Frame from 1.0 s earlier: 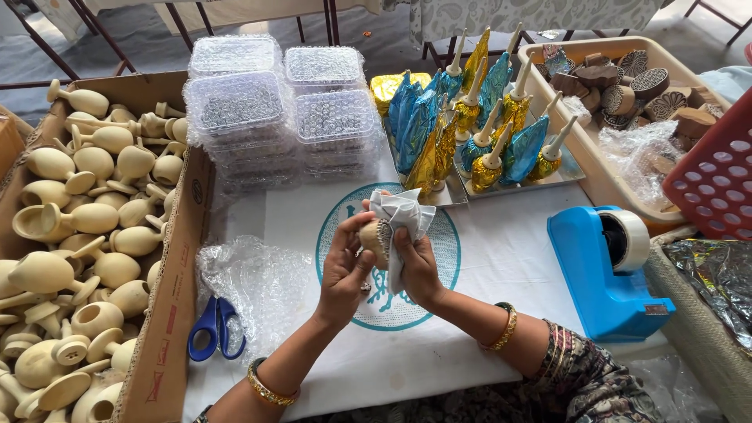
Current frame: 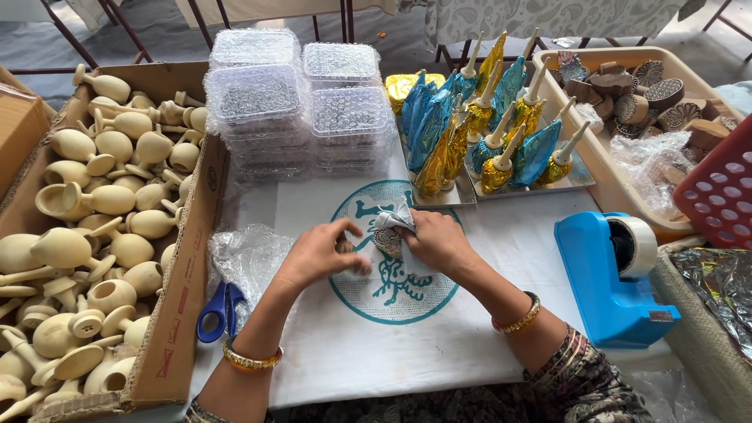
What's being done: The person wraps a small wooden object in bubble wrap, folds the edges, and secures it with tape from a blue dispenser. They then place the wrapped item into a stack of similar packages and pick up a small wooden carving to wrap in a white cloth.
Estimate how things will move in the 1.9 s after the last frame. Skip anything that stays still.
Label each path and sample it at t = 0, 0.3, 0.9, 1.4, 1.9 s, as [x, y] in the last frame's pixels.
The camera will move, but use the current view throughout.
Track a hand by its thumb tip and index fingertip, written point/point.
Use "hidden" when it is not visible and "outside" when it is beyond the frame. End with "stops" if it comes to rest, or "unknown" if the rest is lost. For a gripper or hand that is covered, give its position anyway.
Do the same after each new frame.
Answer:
round carved wooden block: [388, 241] [394, 238] [411, 248] [380, 225] [388, 235]
white cloth: [396, 219] [406, 206] [417, 201] [407, 216] [404, 221]
left hand: [370, 269]/[356, 240] [365, 220]/[365, 203] [412, 267]/[413, 233] [380, 230]/[375, 207] [387, 237]/[379, 214]
right hand: [398, 227]/[404, 225] [396, 220]/[391, 194] [425, 203]/[404, 204] [413, 213]/[390, 203] [394, 225]/[372, 195]

